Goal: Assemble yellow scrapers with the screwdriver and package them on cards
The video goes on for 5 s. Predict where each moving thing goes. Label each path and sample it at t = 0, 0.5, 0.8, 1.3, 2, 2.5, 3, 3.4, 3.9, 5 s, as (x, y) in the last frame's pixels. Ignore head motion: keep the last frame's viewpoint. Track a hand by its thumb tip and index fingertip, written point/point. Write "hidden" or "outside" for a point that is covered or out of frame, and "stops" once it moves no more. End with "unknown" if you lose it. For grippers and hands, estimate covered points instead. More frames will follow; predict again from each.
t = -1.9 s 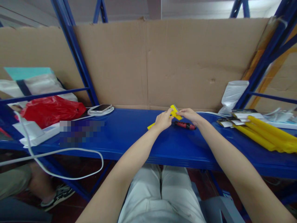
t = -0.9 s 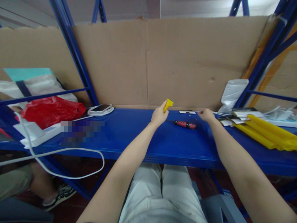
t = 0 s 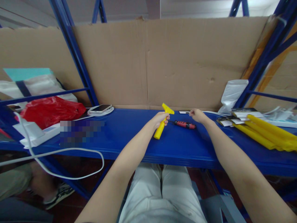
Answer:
red and black screwdriver: (183, 124) (183, 124) (183, 124) (183, 124) (181, 123) (183, 109) (186, 102) (185, 103) (186, 102) (185, 100)
right hand: (191, 115)/(188, 116) (176, 112)/(175, 114) (175, 112)/(176, 112) (174, 110)/(176, 107) (184, 127)/(187, 125) (185, 101)/(190, 105) (195, 93)/(198, 97) (195, 93)/(197, 97) (195, 93)/(197, 97) (198, 90)/(196, 94)

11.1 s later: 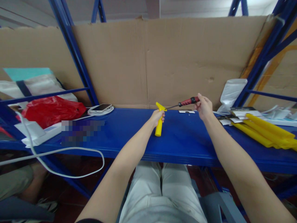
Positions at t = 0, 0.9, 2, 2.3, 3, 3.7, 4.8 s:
red and black screwdriver: (185, 102) (189, 108) (170, 116) (169, 117) (172, 118) stops
right hand: (197, 91)/(199, 98) (199, 97)/(203, 102) (177, 117)/(178, 116) (176, 119)/(177, 119) (189, 116)/(187, 112) (189, 117)/(185, 115) (186, 119)/(184, 120)

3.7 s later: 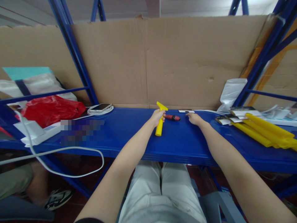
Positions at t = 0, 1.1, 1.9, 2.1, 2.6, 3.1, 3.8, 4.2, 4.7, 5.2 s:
yellow plastic scraper: (161, 121) (161, 121) (166, 123) (167, 122) (166, 122) (167, 122) (166, 120) (170, 112) (168, 117) (167, 117)
left hand: (165, 113)/(164, 111) (167, 113)/(167, 111) (171, 119)/(174, 110) (172, 118)/(175, 109) (171, 118)/(175, 109) (172, 118)/(176, 109) (169, 118)/(175, 110) (167, 120)/(175, 110) (167, 120)/(175, 108) (166, 119)/(172, 107)
right hand: (188, 116)/(185, 115) (186, 118)/(184, 120) (178, 110)/(178, 112) (177, 110)/(177, 112) (176, 110)/(177, 107) (177, 110)/(177, 107) (177, 110)/(178, 111) (176, 110)/(179, 110) (186, 108)/(183, 109) (189, 117)/(186, 117)

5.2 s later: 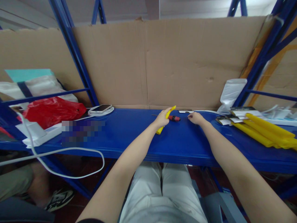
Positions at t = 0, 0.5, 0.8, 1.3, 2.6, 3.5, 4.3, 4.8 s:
red and black screwdriver: (171, 118) (171, 118) (171, 118) (171, 118) (171, 118) (171, 118) (170, 118) (176, 110)
left hand: (166, 120)/(172, 108) (167, 120)/(173, 108) (166, 120)/(173, 108) (167, 120)/(173, 108) (174, 120)/(176, 108) (174, 119)/(176, 106) (165, 115)/(160, 106) (165, 115)/(160, 107)
right hand: (189, 118)/(186, 118) (190, 118)/(186, 116) (189, 118)/(186, 118) (190, 117)/(188, 119) (177, 108)/(177, 108) (175, 106)/(175, 107) (177, 121)/(173, 118) (185, 103)/(184, 104)

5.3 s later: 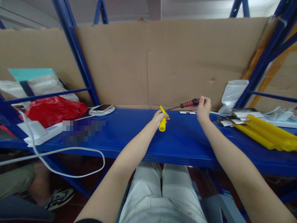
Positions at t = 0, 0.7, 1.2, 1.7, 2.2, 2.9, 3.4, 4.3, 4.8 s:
right hand: (201, 96)/(198, 97) (202, 94)/(199, 97) (207, 94)/(204, 99) (209, 95)/(205, 100) (207, 95)/(203, 100) (207, 95)/(204, 100) (207, 94)/(204, 100) (206, 93)/(204, 97) (200, 93)/(201, 97)

